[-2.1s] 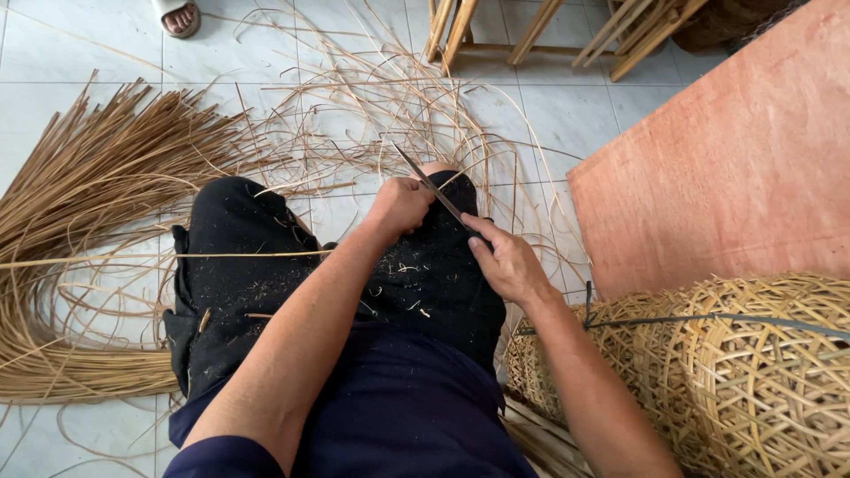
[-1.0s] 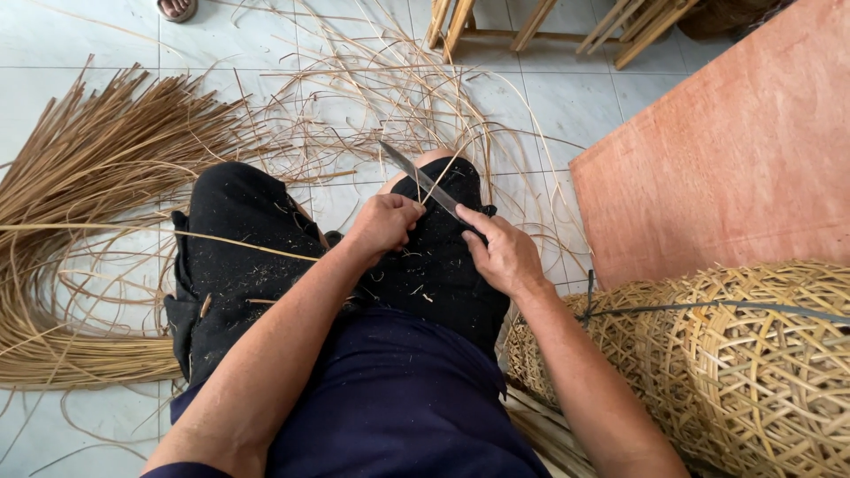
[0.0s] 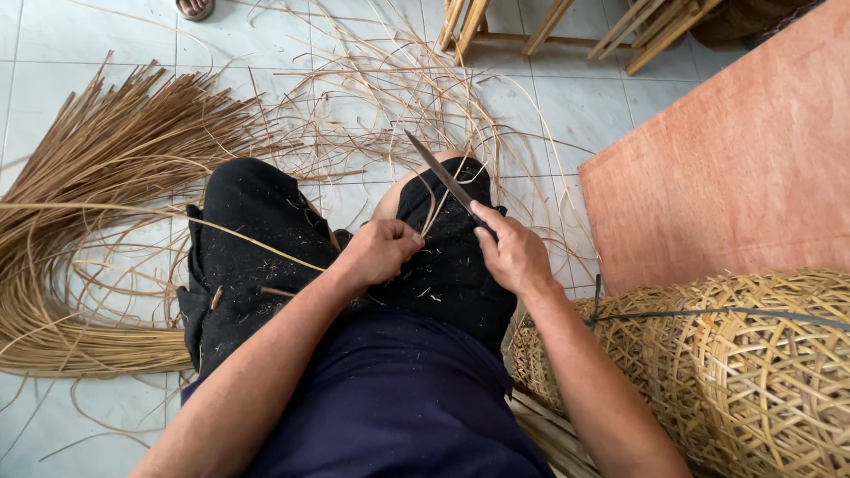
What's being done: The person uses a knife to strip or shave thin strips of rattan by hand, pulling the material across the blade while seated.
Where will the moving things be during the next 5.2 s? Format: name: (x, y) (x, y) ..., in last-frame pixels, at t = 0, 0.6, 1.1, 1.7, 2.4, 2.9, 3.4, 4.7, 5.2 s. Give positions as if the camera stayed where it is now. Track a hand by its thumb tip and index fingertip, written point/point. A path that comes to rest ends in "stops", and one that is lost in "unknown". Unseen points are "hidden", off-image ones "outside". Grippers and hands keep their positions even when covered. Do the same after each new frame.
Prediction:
black-handled knife: (458, 194) (488, 225) (447, 329) stops
long thin rattan strip: (299, 262) (279, 223) (298, 282) (322, 248) (322, 233) (329, 224) (311, 231) (321, 234) (335, 231)
left hand: (420, 238)/(418, 247) (313, 232)/(318, 238) (328, 289)/(329, 302) (317, 268)/(315, 254) (291, 244)/(303, 239) (308, 243)/(307, 216) (297, 245)/(274, 217) (344, 263)/(316, 236) (340, 267)/(322, 235)
right hand: (480, 237)/(469, 208) (497, 260)/(497, 227) (425, 304)/(415, 251) (374, 252)/(352, 256) (380, 247)/(355, 256) (385, 238)/(359, 246) (409, 247)/(393, 250) (363, 260)/(330, 245) (374, 256)/(335, 229)

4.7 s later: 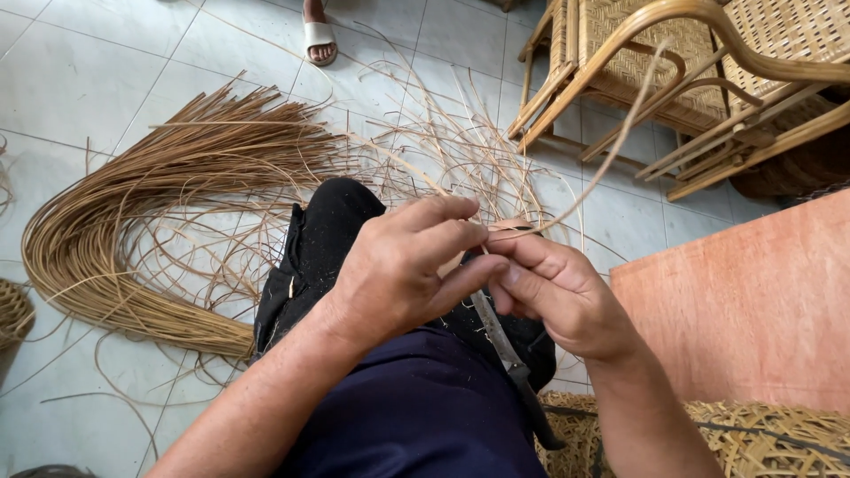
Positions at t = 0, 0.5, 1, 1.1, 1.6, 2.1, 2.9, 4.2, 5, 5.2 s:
long thin rattan strip: (478, 239) (483, 241) (485, 240) (485, 240) (483, 244) (474, 245) (455, 253) (583, 195) (518, 214) (561, 198)
left hand: (499, 262)/(482, 238) (489, 266)/(485, 239) (487, 251)/(478, 244) (487, 250)/(474, 245) (485, 247)/(478, 249) (482, 246)/(468, 250) (447, 225)/(431, 240) (604, 202)/(575, 200) (553, 164)/(524, 168) (573, 206)/(545, 176)
right hand: (500, 268)/(472, 251) (502, 269)/(469, 242) (494, 273)/(467, 242) (493, 271)/(467, 241) (493, 276)/(459, 260) (489, 275)/(455, 259) (478, 253)/(468, 251) (585, 216)/(570, 229) (531, 227)/(499, 211) (567, 209)/(539, 220)

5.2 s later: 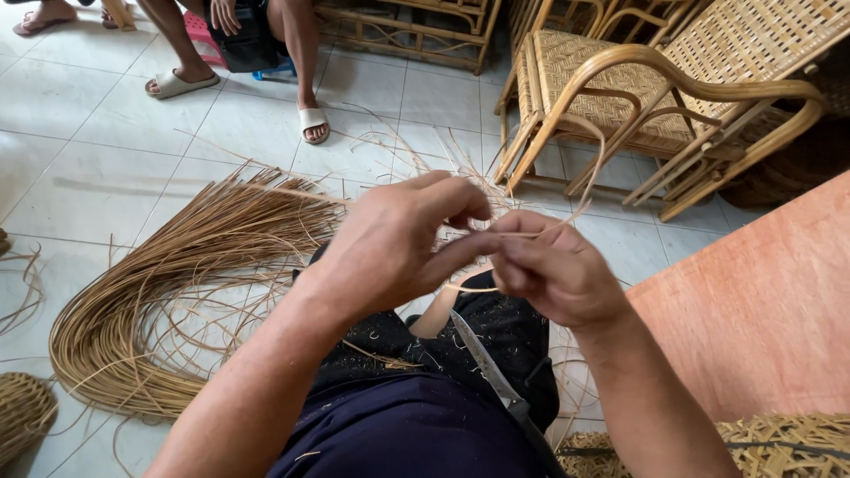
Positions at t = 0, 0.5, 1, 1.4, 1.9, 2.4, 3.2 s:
long thin rattan strip: (494, 235) (475, 247) (463, 267) (476, 244) (499, 254) (484, 234) (468, 252)
left hand: (497, 240)/(474, 219) (455, 241)/(446, 243) (453, 257)/(440, 266) (468, 240)/(469, 224) (494, 264)/(498, 249) (483, 242)/(483, 236) (455, 226)/(461, 237)
right hand: (505, 243)/(485, 256) (511, 259)/(501, 246) (511, 288)/(479, 290) (499, 265)/(473, 262) (500, 272)/(472, 266) (498, 265)/(467, 248) (490, 274)/(459, 255)

